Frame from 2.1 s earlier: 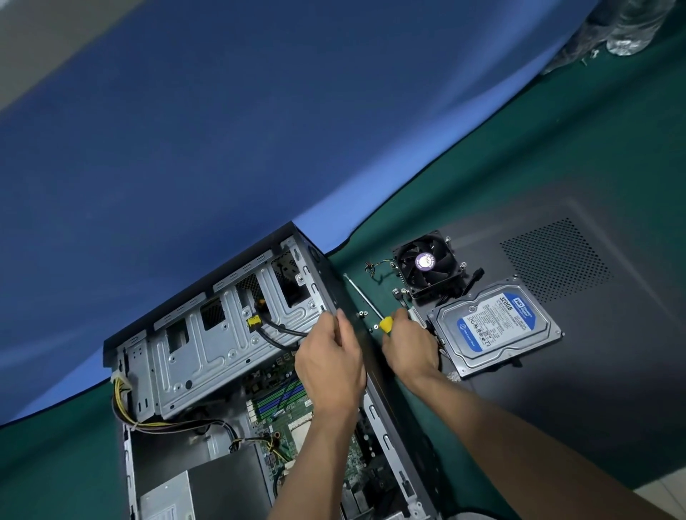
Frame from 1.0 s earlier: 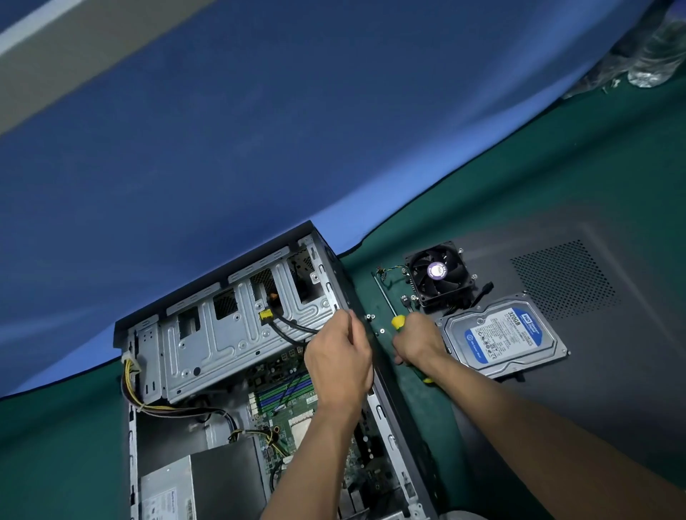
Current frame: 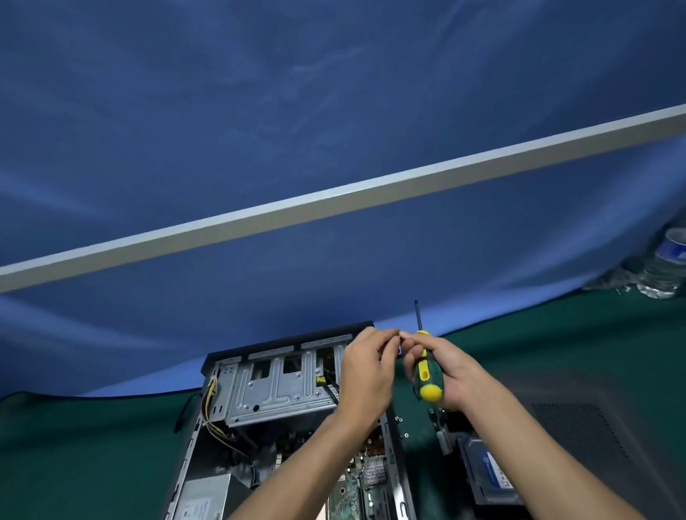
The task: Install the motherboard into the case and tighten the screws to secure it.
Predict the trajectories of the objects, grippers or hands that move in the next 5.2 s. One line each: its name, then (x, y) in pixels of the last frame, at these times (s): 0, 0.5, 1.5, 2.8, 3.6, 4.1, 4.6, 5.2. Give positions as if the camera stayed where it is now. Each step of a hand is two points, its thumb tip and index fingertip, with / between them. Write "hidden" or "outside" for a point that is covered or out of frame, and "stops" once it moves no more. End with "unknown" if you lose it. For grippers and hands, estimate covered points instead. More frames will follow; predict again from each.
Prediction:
yellow and green screwdriver: (423, 348) (409, 338) (331, 372) (264, 440) outside outside outside outside
small silver screw: (400, 340) (372, 346) (258, 348) hidden hidden hidden hidden hidden
left hand: (393, 335)/(404, 334) (365, 335)/(373, 339) (264, 344)/(269, 345) (222, 441)/(234, 454) (235, 446)/(239, 472) (235, 445)/(238, 471) (229, 446)/(232, 460) (218, 458)/(219, 451)
right hand: (393, 336)/(397, 340) (380, 325)/(378, 341) (314, 374)/(335, 386) (284, 414)/(283, 420) (276, 498)/(275, 499) (264, 509)/(261, 508) outside/(229, 514) outside/(241, 513)

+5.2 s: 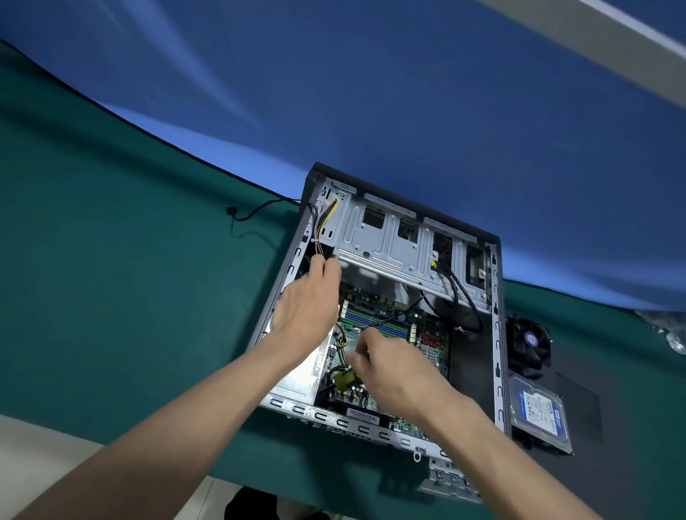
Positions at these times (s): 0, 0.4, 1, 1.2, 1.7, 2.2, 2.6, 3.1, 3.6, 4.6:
yellow and green screwdriver: (343, 380) (344, 383) (344, 383) (342, 384) (343, 381) (351, 385) (351, 392) (350, 389) stops
right hand: (343, 351)/(356, 349) (346, 355)/(362, 337) (343, 365)/(355, 330) (339, 362)/(354, 332) (350, 352)/(360, 342) (360, 363)/(368, 347) (358, 360)/(374, 347) (364, 350)/(377, 357) (364, 352)/(372, 358) (353, 363)/(365, 327)

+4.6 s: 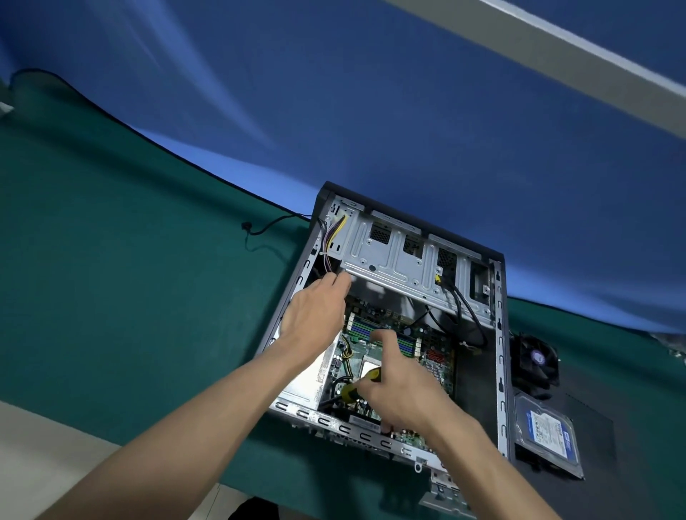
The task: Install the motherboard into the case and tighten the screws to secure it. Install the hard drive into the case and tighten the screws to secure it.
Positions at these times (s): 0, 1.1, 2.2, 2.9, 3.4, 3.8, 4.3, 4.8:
yellow and green screwdriver: (350, 392) (457, 380) (483, 416) (465, 417) (465, 417) (465, 417) (465, 417) hidden
hard drive: (548, 434) (548, 434) (548, 434) (549, 433) (535, 428) (583, 438) (641, 395) (543, 358)
left hand: (335, 291)/(343, 284) (358, 310)/(355, 315) (506, 381)/(511, 401) (506, 379)/(508, 398) (502, 379)/(504, 397) (520, 385)/(509, 394) (626, 332)/(602, 357) (616, 306)/(573, 330)
right hand: (355, 372)/(368, 337) (443, 380)/(472, 384) (484, 419)/(487, 412) (515, 430)/(522, 392) (515, 446)/(520, 378) (589, 425)/(580, 369) outside/(667, 361) (622, 307)/(582, 319)

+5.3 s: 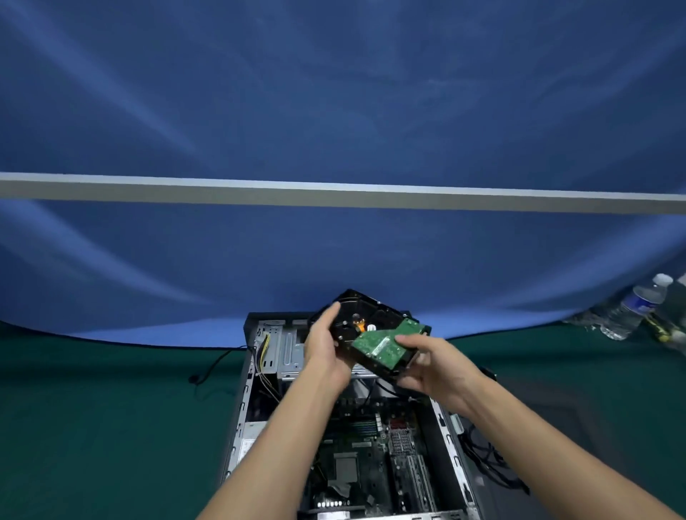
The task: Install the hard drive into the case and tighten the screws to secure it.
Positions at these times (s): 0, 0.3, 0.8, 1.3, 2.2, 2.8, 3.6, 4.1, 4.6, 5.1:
hard drive: (370, 335) (368, 372) (421, 377) (434, 397) (414, 391) (401, 430) (394, 413) (398, 401) (398, 406) (386, 411)
black cable with yellow connector: (382, 368) (382, 368) (382, 368) (388, 377) (381, 400) hidden hidden hidden hidden hidden
left hand: (347, 304)/(357, 312) (348, 326)/(339, 334) (347, 355)/(353, 335) (388, 368)/(386, 356) (383, 401)/(382, 402) (370, 395)/(374, 393) (389, 385)/(380, 393) (389, 384)/(389, 383) (395, 369)/(383, 393) (393, 395)/(388, 400)
right hand: (390, 342)/(385, 345) (383, 336)/(382, 356) (432, 351)/(428, 376) (445, 370)/(438, 400) (428, 365)/(427, 395) (412, 388)/(416, 415) (403, 408)/(407, 387) (403, 425)/(408, 391) (400, 429)/(406, 396) (394, 449)/(407, 415)

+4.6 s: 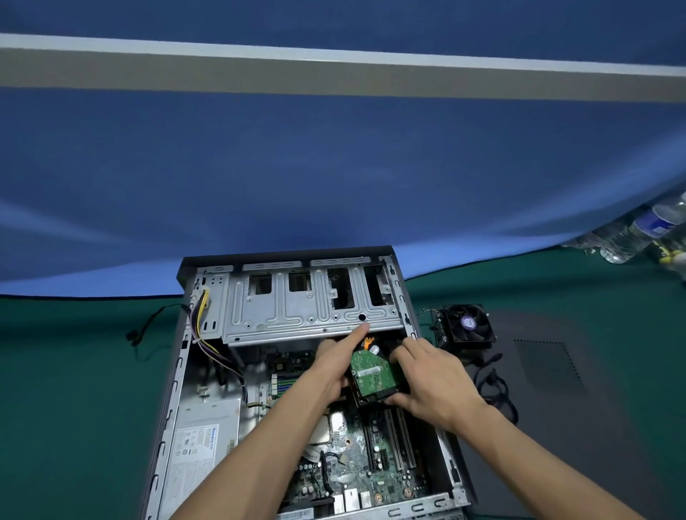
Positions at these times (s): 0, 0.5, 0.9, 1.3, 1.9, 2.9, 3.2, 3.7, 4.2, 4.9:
yellow and green screwdriver: hidden hidden hidden hidden hidden (423, 419) (423, 419) (423, 419) (423, 419) (425, 399)
hard drive: (375, 369) (361, 377) (370, 363) (364, 344) (367, 328) (367, 312) stops
small silver screw: hidden hidden hidden hidden hidden (397, 345) (397, 342) (434, 326) (450, 313) hidden
left hand: (372, 323)/(359, 345) (370, 352)/(364, 358) (366, 337)/(368, 338) (342, 326)/(334, 339) (344, 331)/(345, 344) (385, 323)/(379, 331) (384, 334)/(384, 333) (391, 315)/(392, 317) (439, 308)/(452, 334) (431, 347)/(436, 358)
right hand: (377, 395)/(386, 354) (370, 418)/(386, 375) (376, 380)/(387, 339) (376, 351)/(388, 332) (397, 332)/(419, 335) (408, 344)/(400, 342) (409, 349)/(403, 353) (429, 322)/(434, 322) (448, 313)/(459, 330) (423, 400)/(437, 410)

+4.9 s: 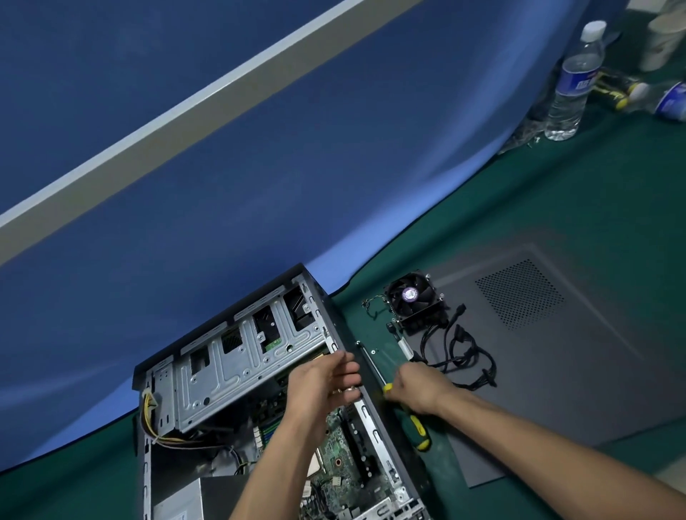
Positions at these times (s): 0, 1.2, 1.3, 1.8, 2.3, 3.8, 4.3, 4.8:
yellow and green screwdriver: (390, 390) (335, 338) (329, 341) (305, 355) (261, 332) (262, 308) (257, 312) (252, 315)
small silver screw: hidden (261, 324) (251, 330) (221, 365) (215, 365) (223, 348) (222, 357) (221, 362)
left hand: (345, 352)/(356, 359) (264, 329)/(275, 326) (250, 335)/(259, 331) (228, 350)/(238, 346) (227, 355)/(241, 342) (283, 355)/(280, 372) (284, 354)/(284, 369) (285, 355)/(285, 366)
right hand: (387, 393)/(402, 397) (343, 342)/(339, 335) (338, 348)/(338, 341) (312, 357)/(313, 348) (269, 308)/(278, 297) (262, 283)/(273, 285) (251, 283)/(261, 286) (243, 284)/(252, 288)

